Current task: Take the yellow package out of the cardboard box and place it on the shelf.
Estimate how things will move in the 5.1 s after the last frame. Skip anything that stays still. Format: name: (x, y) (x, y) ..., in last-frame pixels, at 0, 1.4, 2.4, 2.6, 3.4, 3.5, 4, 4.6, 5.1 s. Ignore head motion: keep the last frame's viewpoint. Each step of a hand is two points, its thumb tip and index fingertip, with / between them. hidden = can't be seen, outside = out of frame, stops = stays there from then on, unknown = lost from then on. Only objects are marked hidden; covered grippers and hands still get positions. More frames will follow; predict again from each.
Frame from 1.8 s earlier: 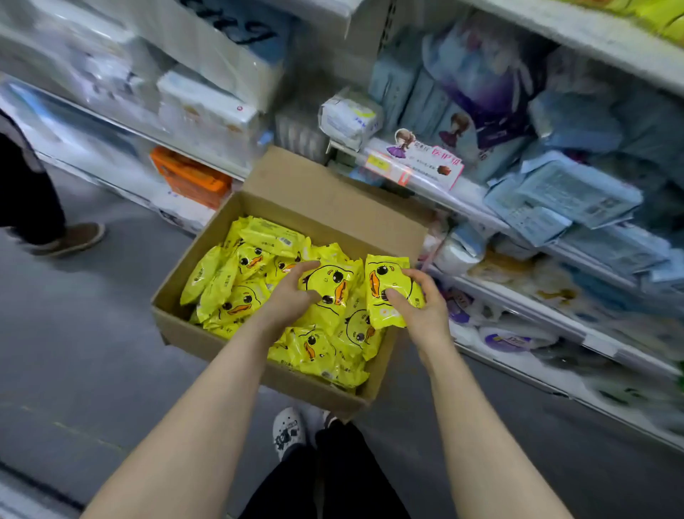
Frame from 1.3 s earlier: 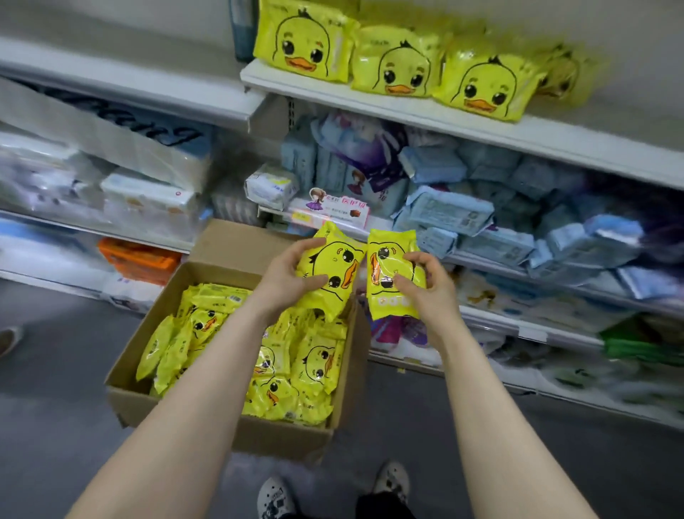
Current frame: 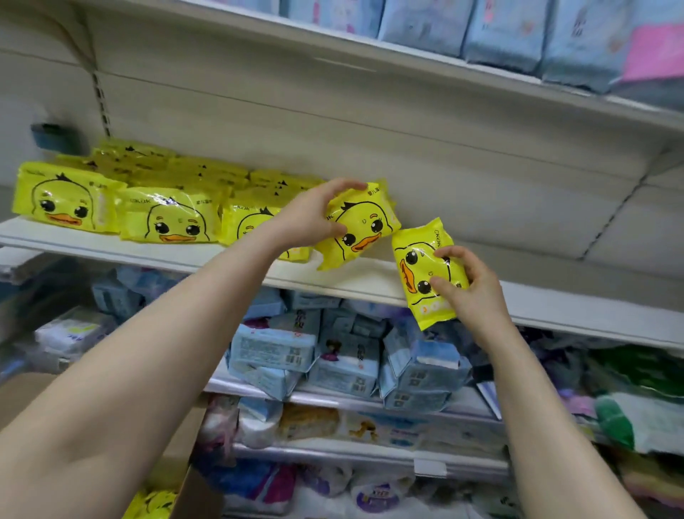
yellow duck wipes pack: (359, 225) (355, 192) hidden hidden hidden hidden hidden hidden hidden
yellow duck wipes pack: (430, 273) (352, 231) (358, 233) stops
left hand: (343, 233)/(363, 187) (327, 195)/(353, 185) (253, 340)/(273, 305) (185, 377)/(206, 340) outside outside outside outside outside
right hand: (429, 282)/(434, 255) (362, 230)/(354, 209) (300, 338)/(293, 302) (237, 384)/(225, 348) (27, 507)/(30, 461) outside/(40, 476) outside outside outside

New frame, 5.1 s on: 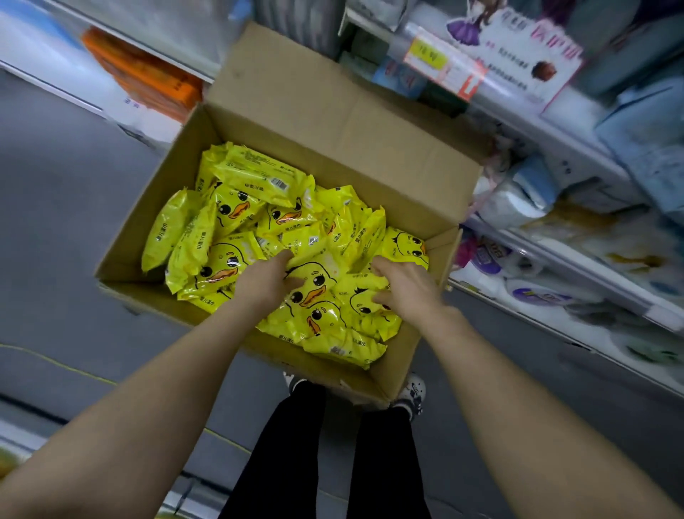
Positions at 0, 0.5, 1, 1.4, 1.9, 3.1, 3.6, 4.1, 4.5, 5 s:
yellow duck wipes pack: (310, 281) (360, 248) (658, 249) outside hidden hidden outside outside stops
yellow duck wipes pack: (369, 297) (460, 278) outside outside hidden hidden hidden hidden hidden hidden
left hand: (302, 279)/(287, 257) (337, 265)/(349, 197) (593, 269)/outside outside unknown
right hand: (374, 299)/(375, 274) (471, 281)/(489, 251) outside outside unknown

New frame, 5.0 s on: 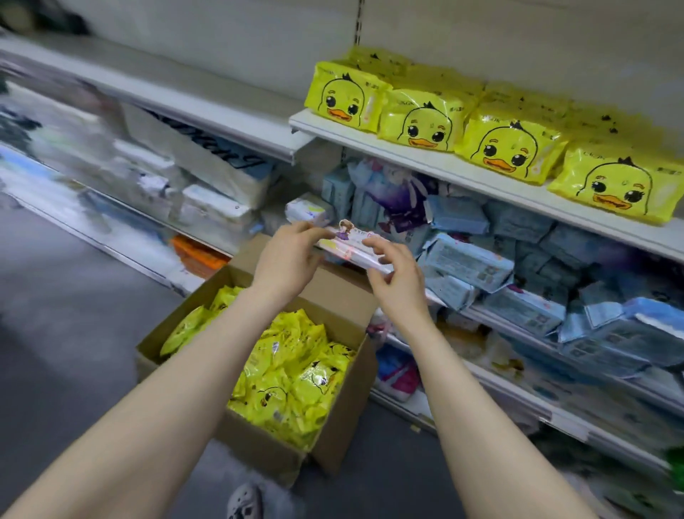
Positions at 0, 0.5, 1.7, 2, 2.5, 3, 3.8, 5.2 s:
yellow duck wipes pack: hidden hidden (295, 337) (299, 339) (300, 338) (268, 348) (269, 354) (402, 273)
yellow duck wipes pack: hidden hidden (313, 339) (316, 355) (317, 356) (306, 354) (308, 373) (474, 298)
left hand: (321, 257)/(330, 236) (252, 287)/(262, 268) (283, 339)/(288, 325) (294, 348)/(290, 327) (290, 345)/(290, 329) (251, 359)/(269, 336) (265, 356)/(259, 339) (394, 281)/(414, 246)
right hand: (373, 272)/(363, 243) (299, 302)/(297, 272) (294, 342)/(326, 324) (311, 360)/(330, 333) (309, 356)/(323, 348) (308, 363)/(323, 328) (303, 368)/(303, 349) (475, 311)/(496, 291)

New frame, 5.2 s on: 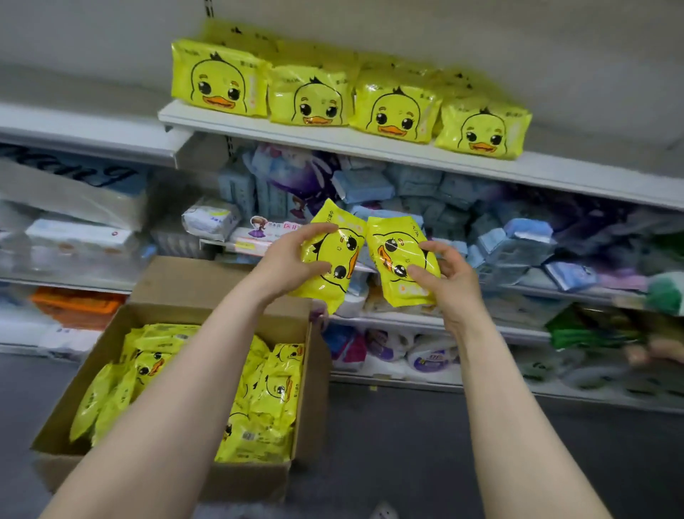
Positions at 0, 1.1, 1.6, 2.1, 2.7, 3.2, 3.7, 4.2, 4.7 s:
yellow duck wipes pack: (333, 257) (576, 72) (551, 75) (511, 106) (517, 81) hidden hidden hidden hidden
yellow duck wipes pack: (402, 260) (637, 126) (612, 117) (566, 114) (526, 108) stops
left hand: (329, 267)/(338, 228) (561, 84)/(595, 28) (539, 79)/(574, 42) (505, 99)/(533, 79) (506, 66)/(527, 63) (548, 67)/(575, 52) (590, 121)/(618, 103) (484, 200)/(510, 172) (257, 272)/(269, 245)
right hand: (406, 272)/(418, 248) (646, 136)/(662, 109) (627, 124)/(628, 98) (578, 118)/(577, 97) (534, 114)/(525, 97) (575, 93)/(573, 71) (629, 144)/(621, 122) (528, 202)/(519, 184) (304, 276)/(285, 262)

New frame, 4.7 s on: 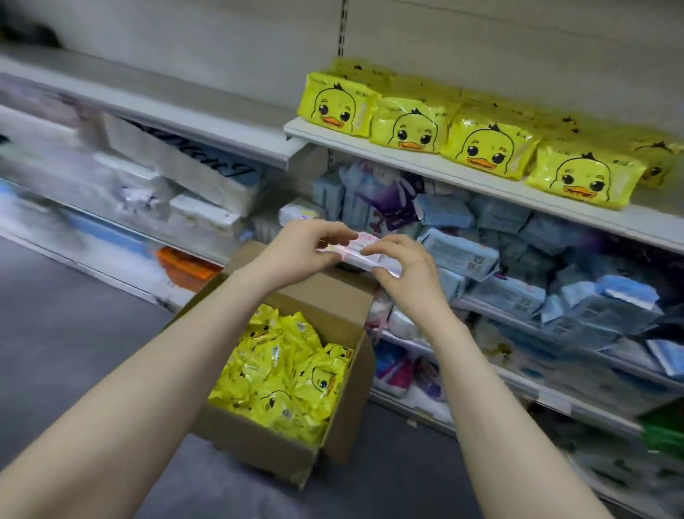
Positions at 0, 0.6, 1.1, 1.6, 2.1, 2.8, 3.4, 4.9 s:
yellow duck wipes pack: hidden hidden (198, 325) (203, 340) (202, 336) (221, 347) (261, 286) outside
yellow duck wipes pack: hidden hidden (234, 298) (236, 308) (246, 326) (260, 326) (317, 279) outside
left hand: (337, 259)/(352, 239) (230, 309)/(239, 286) (208, 350)/(199, 325) (211, 358)/(197, 337) (205, 359)/(194, 334) (222, 358)/(208, 327) (261, 303)/(251, 266) (672, 170)/outside
right hand: (376, 273)/(362, 256) (262, 304)/(248, 286) (248, 316)/(240, 291) (245, 330)/(240, 298) (248, 339)/(252, 317) (265, 337)/(273, 308) (322, 294)/(338, 265) outside

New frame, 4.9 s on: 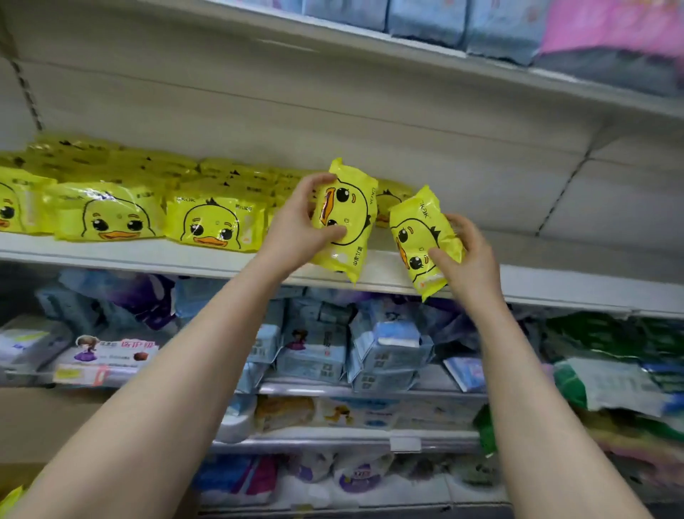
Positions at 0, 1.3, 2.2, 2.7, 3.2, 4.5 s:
yellow duck wipes pack: (345, 219) (387, 157) (392, 222) (405, 219) (399, 223) hidden
yellow duck wipes pack: (424, 242) (416, 191) (416, 191) (416, 191) hidden hidden
left hand: (347, 234)/(338, 183) (385, 169)/(376, 130) (402, 251)/(388, 223) (401, 234)/(398, 210) (274, 218)/(280, 192) outside
right hand: (430, 254)/(441, 219) (397, 165)/(395, 162) (397, 219)/(387, 195) (406, 207)/(400, 183) (310, 206)/(298, 178) outside

